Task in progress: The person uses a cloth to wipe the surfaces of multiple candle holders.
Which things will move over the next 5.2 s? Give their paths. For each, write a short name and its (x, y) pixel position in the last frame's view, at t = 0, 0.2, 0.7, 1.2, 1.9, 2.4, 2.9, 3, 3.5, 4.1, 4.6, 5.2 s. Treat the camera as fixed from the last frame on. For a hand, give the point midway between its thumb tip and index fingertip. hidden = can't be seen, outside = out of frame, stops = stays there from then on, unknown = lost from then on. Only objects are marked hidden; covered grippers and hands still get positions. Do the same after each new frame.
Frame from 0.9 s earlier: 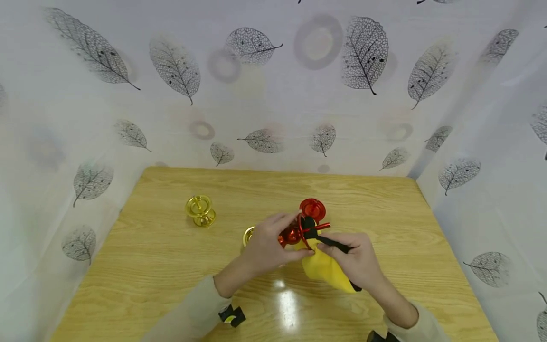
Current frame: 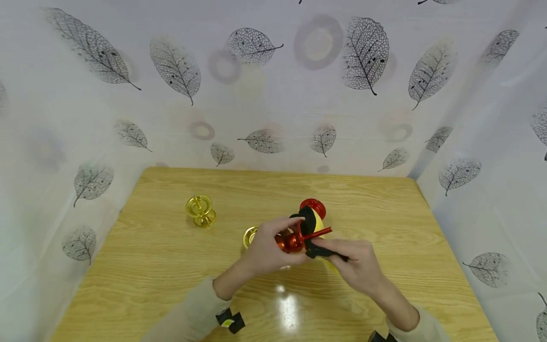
red candle holder: (296, 241) (296, 239) (293, 234) (296, 229) (303, 232) (300, 226) (301, 235) (299, 235) (298, 235) (297, 234) (297, 231) (301, 226)
yellow cloth with black trim: (320, 243) (326, 266) (327, 258) (321, 247) (322, 249) (326, 247) (326, 255) (324, 257) (321, 258) (321, 241) (324, 256) (322, 248)
left hand: (309, 241) (310, 240) (305, 237) (303, 225) (306, 226) (303, 222) (305, 229) (304, 229) (303, 230) (305, 230) (303, 228) (304, 221)
right hand: (318, 249) (314, 248) (325, 243) (329, 235) (329, 231) (326, 233) (313, 232) (312, 231) (311, 233) (318, 240) (319, 239) (330, 226)

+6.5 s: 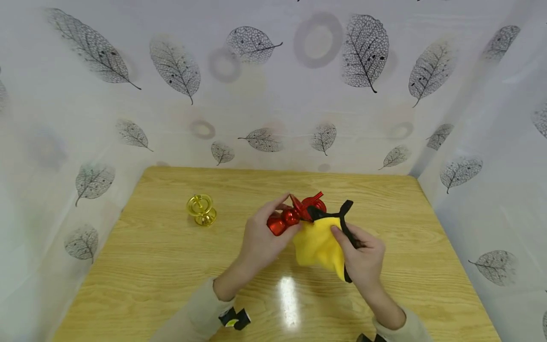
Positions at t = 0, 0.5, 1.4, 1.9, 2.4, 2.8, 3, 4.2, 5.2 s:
red candle holder: (291, 217) (287, 218) (290, 244) (303, 257) (307, 257) (304, 256) (298, 251) (304, 246) (299, 238)
yellow cloth with black trim: (324, 240) (347, 227) (309, 230) (336, 252) (330, 276) (336, 251) (314, 236) (317, 275) (334, 219)
left hand: (296, 212) (291, 221) (297, 245) (301, 258) (305, 261) (302, 259) (300, 255) (303, 248) (300, 241)
right hand: (337, 228) (364, 215) (319, 247) (320, 244) (324, 243) (320, 246) (318, 256) (326, 238) (338, 212)

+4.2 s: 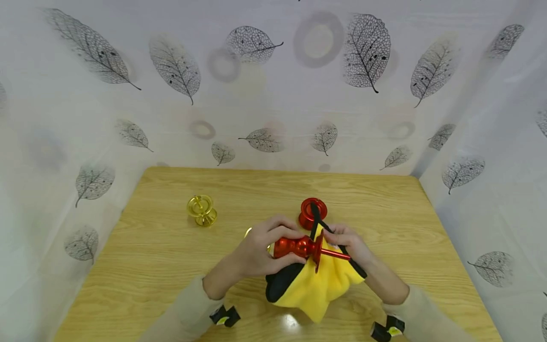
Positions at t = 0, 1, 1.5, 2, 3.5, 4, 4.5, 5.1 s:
red candle holder: (304, 248) (300, 240) (294, 232) (294, 233) (298, 245) (304, 242) (306, 250) (291, 226)
yellow cloth with black trim: (318, 277) (335, 221) (320, 221) (323, 221) (319, 243) (323, 277) (334, 273) (341, 239)
left hand: (303, 250) (301, 242) (299, 238) (301, 239) (302, 250) (305, 246) (306, 253) (292, 230)
right hand: (327, 240) (339, 213) (316, 251) (315, 253) (317, 249) (326, 236) (329, 235) (342, 218)

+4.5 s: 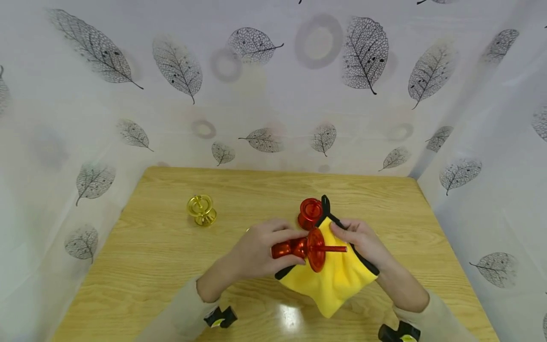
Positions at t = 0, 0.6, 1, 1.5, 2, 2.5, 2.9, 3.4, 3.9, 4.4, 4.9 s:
red candle holder: (306, 248) (291, 224) (301, 224) (301, 217) (300, 219) (301, 218) (305, 221) (306, 224) (303, 221) (307, 227) (303, 223)
yellow cloth with black trim: (333, 270) (340, 237) (331, 233) (319, 237) (317, 235) (317, 239) (319, 240) (321, 239) (320, 240) (318, 248) (319, 246)
left hand: (307, 251) (293, 227) (302, 225) (303, 217) stops
right hand: (328, 233) (341, 217) (342, 213) (319, 222) (313, 223) (313, 225) (321, 223) (321, 225) (318, 226) (320, 225) (316, 229)

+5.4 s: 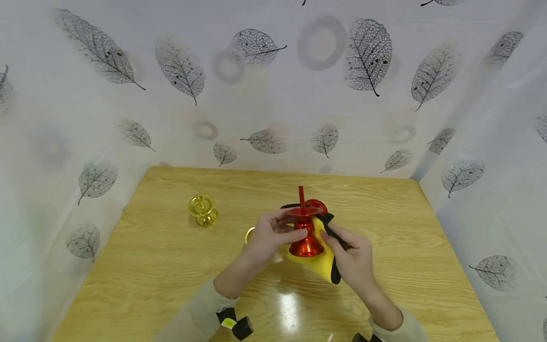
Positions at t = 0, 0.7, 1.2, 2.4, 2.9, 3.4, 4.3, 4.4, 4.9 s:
red candle holder: (304, 227) (306, 223) (303, 223) (299, 221) (303, 227) (279, 207) (255, 192) (259, 195) (263, 198)
yellow cloth with black trim: (321, 252) (324, 244) (321, 248) (321, 234) (316, 253) (326, 236) (338, 242) stops
left hand: (306, 222) (302, 217) (305, 217) (299, 213) (302, 218) (279, 199) (255, 189) (259, 191) (262, 195)
right hand: (323, 229) (325, 228) (318, 229) (313, 233) (318, 229) (334, 228) (349, 226) stops

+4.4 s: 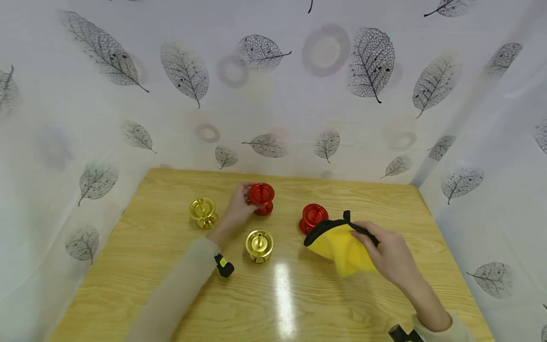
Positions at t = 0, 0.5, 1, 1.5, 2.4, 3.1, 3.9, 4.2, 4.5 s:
yellow cloth with black trim: (340, 246) (340, 247) (342, 249) (343, 249) (344, 248) (342, 249) (338, 245) (336, 244) (331, 239)
gold candle holder: (203, 213) (203, 213) (203, 213) (203, 213) (203, 213) (203, 212) (221, 209) (236, 212) (254, 220)
left hand: (260, 194) (263, 199) (260, 196) (242, 212) (195, 215) (201, 209) (222, 207) (239, 211) (260, 223)

